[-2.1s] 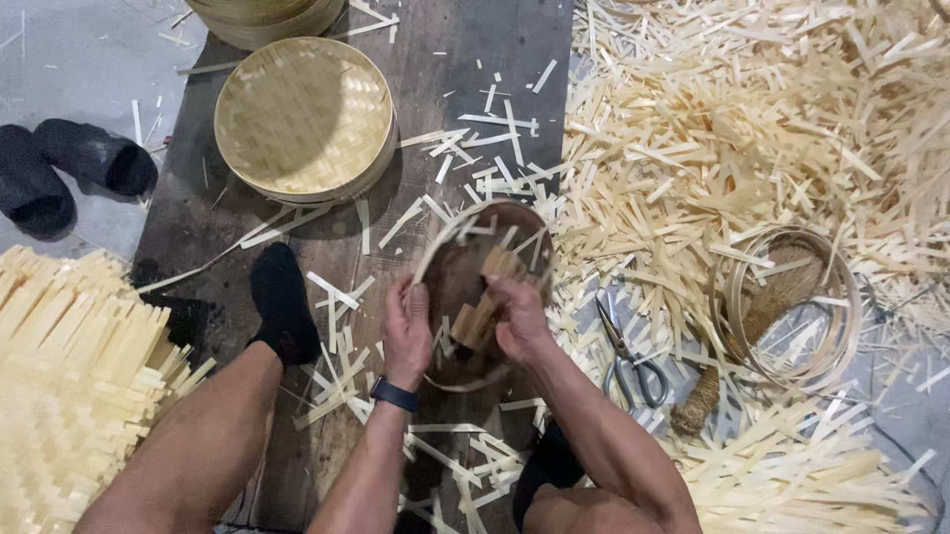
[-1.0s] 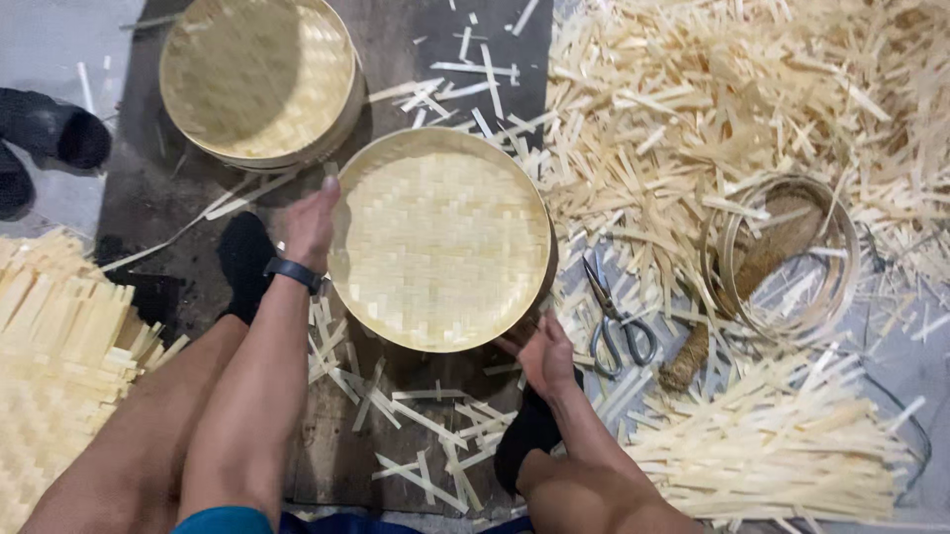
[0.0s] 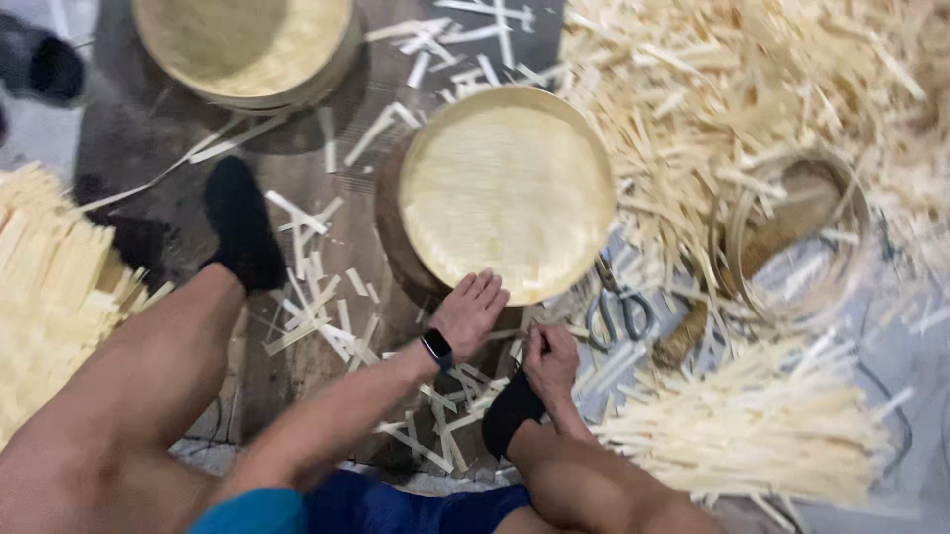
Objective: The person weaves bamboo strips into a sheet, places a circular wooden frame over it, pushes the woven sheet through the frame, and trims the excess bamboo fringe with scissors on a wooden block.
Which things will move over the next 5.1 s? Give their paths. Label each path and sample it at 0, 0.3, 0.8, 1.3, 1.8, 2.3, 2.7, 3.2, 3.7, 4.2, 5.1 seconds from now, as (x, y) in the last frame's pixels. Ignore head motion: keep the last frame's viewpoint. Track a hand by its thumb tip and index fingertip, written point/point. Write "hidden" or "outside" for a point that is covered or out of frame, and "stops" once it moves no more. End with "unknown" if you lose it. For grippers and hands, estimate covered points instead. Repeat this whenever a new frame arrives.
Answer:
round woven bamboo tray: (506, 194) (405, 55) outside outside outside stops
woven bamboo sheet: (37, 297) (37, 297) (37, 297) (37, 297) (37, 297) (1, 311) outside outside outside outside outside
left hand: (488, 316)/(499, 282) (382, 181)/(390, 169) (278, 84)/(282, 65) (281, 87)/(286, 74) (149, 163)/(155, 150) (104, 367)/(29, 362) (91, 389)/(40, 382) (3, 380)/outside (64, 410)/(67, 386) (59, 408)/(43, 375) (70, 252)/(85, 227)

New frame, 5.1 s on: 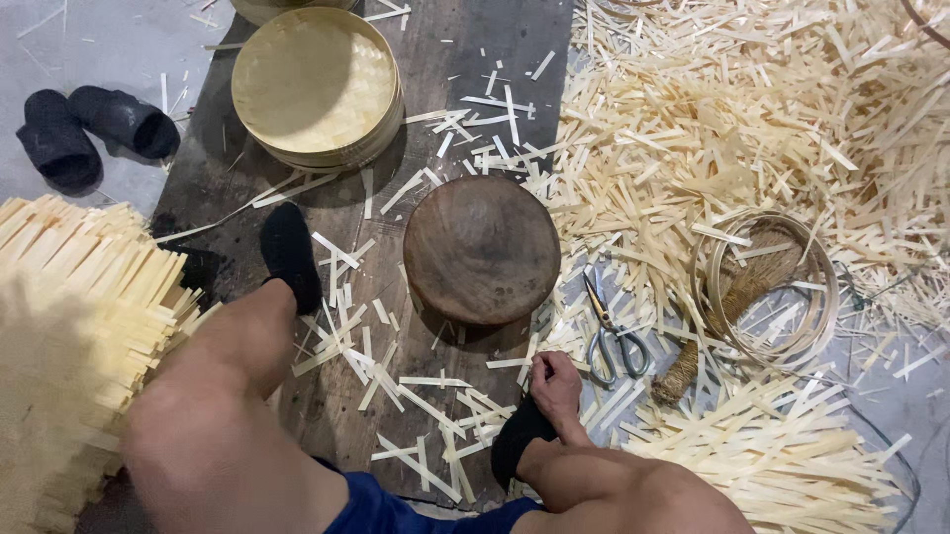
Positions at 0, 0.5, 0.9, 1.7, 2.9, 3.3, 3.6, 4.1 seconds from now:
woven bamboo sheet: (52, 349) (495, 223) (481, 276) (480, 267) (461, 266) (470, 263) (481, 266) (472, 270)
thin bamboo hoop: (770, 289) (770, 289) (770, 289) (770, 289) (770, 289) (770, 289) (740, 298) (755, 295)
left hand: (175, 262)/(186, 246) (473, 318)/(478, 318) (460, 337)/(438, 305) (439, 313)/(398, 274) (449, 362)/(468, 309) (455, 364)/(471, 313) (458, 360)/(479, 309) (456, 363)/(470, 308)
right hand: (537, 358)/(538, 359) (583, 348)/(571, 348) (578, 346)/(580, 351) (520, 319)/(551, 306) (506, 312)/(538, 298) (514, 313)/(545, 301) (661, 318)/(675, 317) (720, 335)/(720, 337)

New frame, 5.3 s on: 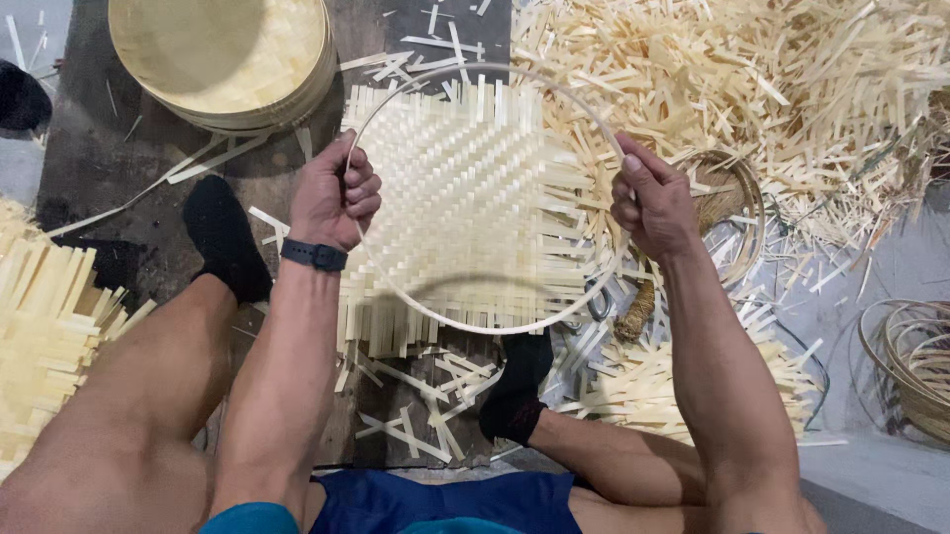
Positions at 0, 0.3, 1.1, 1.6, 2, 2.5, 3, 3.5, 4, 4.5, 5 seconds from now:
woven bamboo sheet: (453, 208) (453, 208) (453, 208) (453, 208) (453, 208) (453, 208) (453, 208) (453, 208) (453, 208) (453, 208) (445, 228)
thin bamboo hoop: (487, 199) (488, 196) (439, 192) (435, 189) (439, 202) (445, 210) (444, 208) (441, 208) (444, 202) (436, 199) (441, 207)
left hand: (349, 131)/(352, 161) (351, 133)/(361, 158) (351, 206)/(342, 182) (345, 203)/(343, 201) (349, 208)/(342, 196) (352, 214)/(346, 207) (351, 209)/(344, 206) (348, 189)/(334, 180) (448, 117)/(448, 124) (443, 120)/(444, 115) (456, 112)/(441, 130)
right hand: (632, 159)/(620, 139) (639, 169)/(611, 166) (530, 207)/(534, 205) (525, 206)/(529, 197) (525, 212)/(531, 208) (530, 218)/(536, 216) (530, 217)/(535, 213) (508, 216)/(523, 201) (405, 298)/(400, 253) (406, 266)/(409, 248) (471, 120)/(467, 123)

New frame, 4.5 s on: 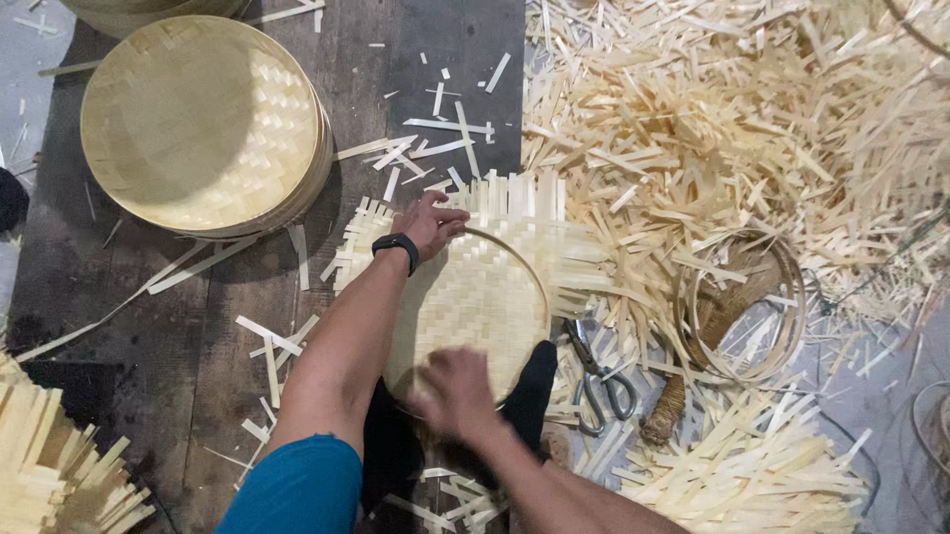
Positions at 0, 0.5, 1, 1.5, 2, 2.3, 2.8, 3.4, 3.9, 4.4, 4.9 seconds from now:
woven bamboo sheet: (468, 304) (463, 332) (460, 328) (455, 332) (451, 331) (448, 330) (448, 331) (452, 316) (457, 306) (448, 317) (484, 230)
left hand: (462, 227)/(462, 220) (476, 221)/(459, 235) (480, 225)/(453, 240) (475, 227)/(442, 239) (394, 243)/(381, 283) (392, 242)/(381, 272) (371, 263)/(379, 298) (403, 306)/(371, 288) (375, 309)/(354, 296) (347, 277)/(359, 289) (335, 270)/(347, 276)
right hand: (423, 392)/(426, 370) (492, 230)/(487, 232) (531, 262)/(530, 283) (523, 250)/(544, 251) (469, 219)/(472, 245) (465, 219)/(468, 236) (464, 220)/(469, 236) (636, 318)/(634, 304) (591, 406)/(595, 387) (529, 329)/(534, 337) (627, 328)/(600, 320)

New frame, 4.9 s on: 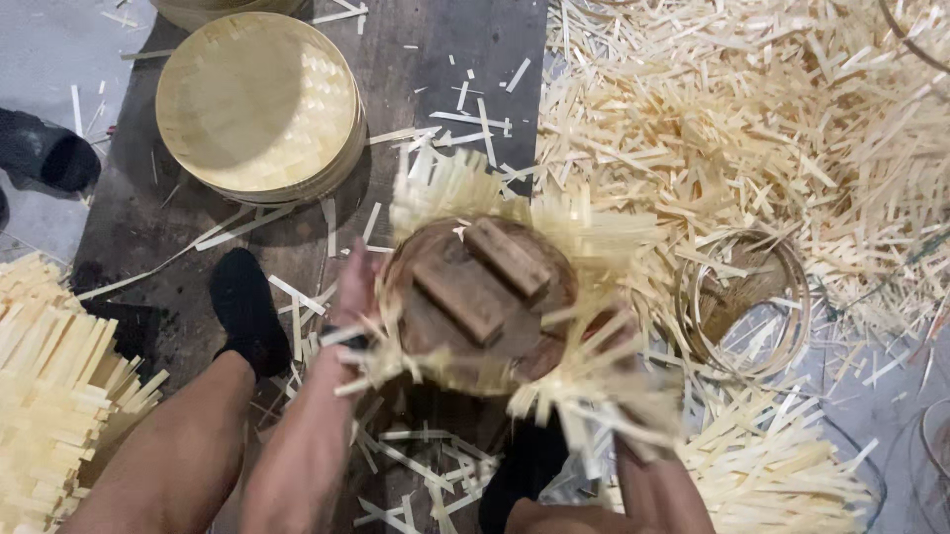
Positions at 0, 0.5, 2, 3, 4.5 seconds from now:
round wooden block: (478, 304) (466, 317) (457, 295) (472, 294) (490, 290)
woven bamboo sheet: (497, 215) (487, 233) (459, 219) (487, 218) (539, 217)
bunch of long bamboo strips: hidden hidden (667, 320) (497, 311) (678, 288)
left hand: (357, 248)/(366, 255) (459, 327)/(409, 294) (495, 370)/(459, 321) (491, 371)/(456, 319) (363, 276)/(352, 275)
right hand: (631, 312)/(606, 304) (622, 312)/(621, 305) (737, 337)/(735, 334) (543, 370)/(570, 372) (668, 364)/(660, 362)

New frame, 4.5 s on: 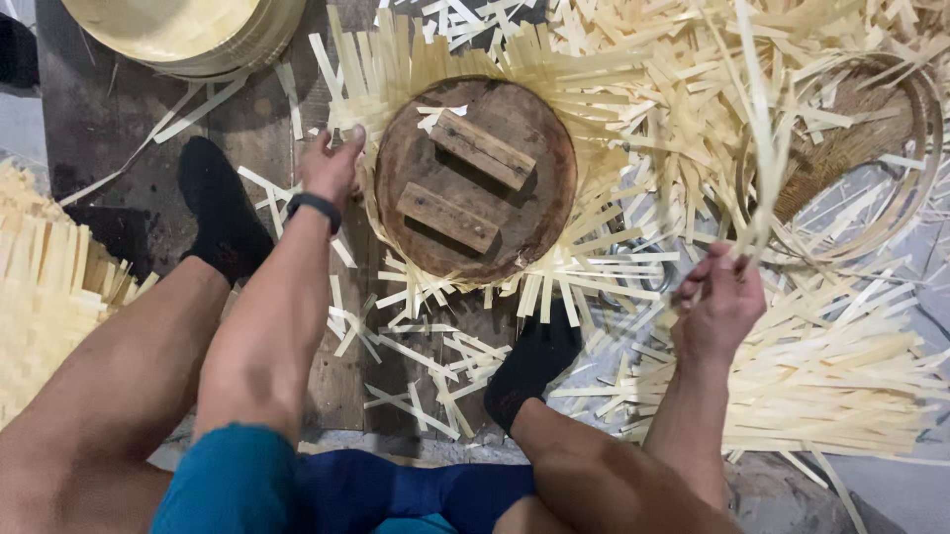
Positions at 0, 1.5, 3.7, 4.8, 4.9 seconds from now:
round wooden block: (475, 179) (475, 179) (475, 179) (463, 162) (464, 161)
woven bamboo sheet: (482, 67) (482, 67) (482, 67) (490, 41) (489, 36)
metal scissors: (632, 256) (632, 256) (632, 256) (615, 246) (614, 244)
bunch of long bamboo strips: (763, 148) (567, 210) hidden hidden hidden
single bamboo strip: (327, 77) (351, 197) outside hidden hidden
left hand: (356, 140)/(347, 138) (344, 207)/(330, 213) outside (531, 131)/(441, 115) (527, 137)/(439, 113)
right hand: (723, 254)/(713, 250) (588, 281)/(589, 272) (653, 298)/(670, 283) (611, 264)/(639, 239) (608, 269)/(635, 245)

